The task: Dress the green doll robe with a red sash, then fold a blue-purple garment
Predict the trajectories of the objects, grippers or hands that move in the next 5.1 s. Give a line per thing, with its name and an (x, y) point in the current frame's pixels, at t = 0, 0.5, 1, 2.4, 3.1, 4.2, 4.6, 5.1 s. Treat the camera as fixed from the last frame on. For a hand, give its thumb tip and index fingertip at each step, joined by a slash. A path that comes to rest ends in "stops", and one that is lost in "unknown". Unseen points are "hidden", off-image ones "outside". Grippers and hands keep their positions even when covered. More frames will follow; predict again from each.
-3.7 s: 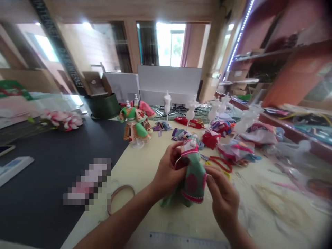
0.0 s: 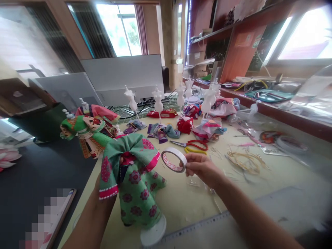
green doll robe with red sash on a mini mannequin: hidden (139, 187) (182, 216) (171, 194) (168, 193) (165, 189) (165, 189) (166, 195)
roll of white double-sided tape: (174, 160) (176, 161) (178, 164) (176, 160) (175, 160) (181, 161) (181, 162) (178, 167)
right hand: (186, 166)/(180, 161) (186, 165)/(179, 163) (191, 170)/(181, 171) (179, 169)/(176, 156) (179, 171)/(179, 164) (177, 172)/(175, 160) (178, 170)/(179, 163) (181, 162)/(184, 165)

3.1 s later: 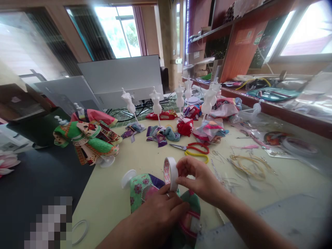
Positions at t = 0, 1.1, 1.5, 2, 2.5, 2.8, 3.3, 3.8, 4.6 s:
green doll robe with red sash on a mini mannequin: (166, 204) (163, 200) (163, 199) (165, 206) (172, 216) (156, 220) (154, 219) (155, 224) (155, 230)
roll of white double-sided tape: (171, 174) (172, 174) (171, 175) (173, 179) (166, 171) (159, 173) (155, 176) (157, 176) (157, 179)
scissors with red and yellow handles: (192, 150) (192, 150) (192, 150) (192, 150) (192, 150) (191, 151) (206, 154) (216, 167) (211, 167)
left hand: (177, 213)/(187, 215) (180, 209)/(193, 211) (179, 212)/(194, 213) (176, 220)/(185, 223) (166, 220)/(186, 207) (145, 237)/(159, 204) (139, 241)/(157, 204) (143, 241)/(161, 205) (144, 243)/(163, 212)
right hand: (178, 180)/(177, 172) (176, 180)/(174, 168) (177, 179)/(178, 171) (180, 169)/(183, 173) (189, 151)/(186, 145) (193, 152)/(194, 150) (201, 163)/(206, 160) (214, 187)/(213, 175) (209, 194)/(215, 173)

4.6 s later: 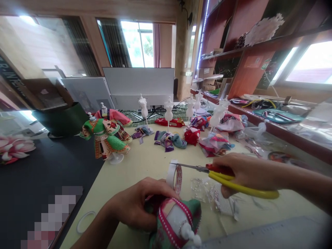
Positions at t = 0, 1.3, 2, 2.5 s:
green doll robe with red sash on a mini mannequin: (174, 220) (153, 186) (157, 178) (156, 177)
roll of white double-sided tape: (175, 178) (155, 150) hidden hidden
scissors with red and yellow handles: (220, 175) (229, 201) outside (213, 240)
small piece of white tape: (174, 163) (193, 178) (179, 226) (178, 225)
left hand: (164, 230)/(181, 207) (147, 183)/(152, 160) (153, 176)/(153, 149) (151, 177)/(152, 150)
right hand: (220, 197)/(224, 180) (231, 206)/(229, 194) (209, 239)/(207, 245) (187, 222)/(182, 225)

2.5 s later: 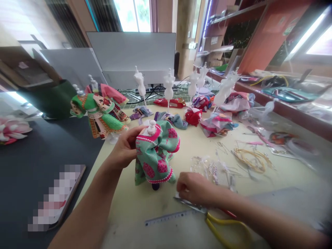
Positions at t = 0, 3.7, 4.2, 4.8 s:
green doll robe with red sash on a mini mannequin: (156, 154) (155, 152) (155, 151) (165, 147)
small piece of white tape: (177, 194) (157, 144) hidden hidden
right hand: (186, 192)/(181, 195) (161, 146)/(166, 144) (181, 132)/(178, 132) (172, 155)/(177, 134)

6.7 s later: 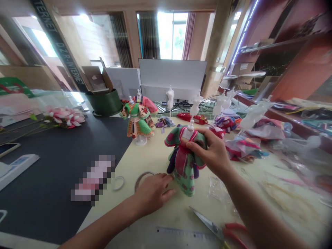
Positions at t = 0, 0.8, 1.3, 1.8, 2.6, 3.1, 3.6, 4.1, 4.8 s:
roll of white double-sided tape: (145, 184) (150, 191) stops
left hand: (172, 190)/(173, 184) (171, 145)/(165, 131) (175, 150)/(176, 148) (176, 148)/(172, 150) (174, 154)/(173, 151) (161, 149)/(164, 152) (157, 138)/(156, 137) (164, 135)/(162, 129) (159, 133)/(159, 122)
right hand: (186, 143)/(190, 133) (206, 147)/(210, 129) (202, 157)/(199, 148) (199, 152)/(199, 155) (200, 155)/(199, 160) (210, 154)/(205, 158) (221, 143)/(219, 144) (222, 140)/(222, 133) (225, 136)/(223, 131)

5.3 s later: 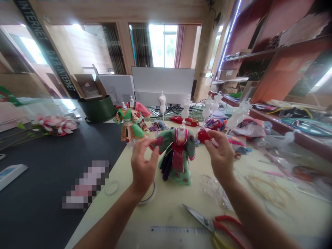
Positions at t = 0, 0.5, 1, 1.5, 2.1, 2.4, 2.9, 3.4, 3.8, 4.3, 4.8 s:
left hand: (158, 146)/(156, 140) (176, 151)/(179, 146) (178, 152)/(181, 147) (174, 150)/(176, 148) (172, 151)/(169, 151) (172, 153)/(169, 151) (173, 164)/(172, 163) (168, 163)/(168, 169) (173, 170)/(173, 170) (173, 170)/(172, 171) (163, 167)/(162, 171)
right hand: (206, 140)/(209, 131) (186, 146)/(186, 127) (185, 147)/(184, 128) (183, 148)/(183, 129) (186, 151)/(188, 129) (185, 152)/(187, 133) (185, 173)/(183, 166) (188, 170)/(186, 172) (179, 178)/(179, 178) (192, 163)/(194, 153) (197, 157)/(197, 155)

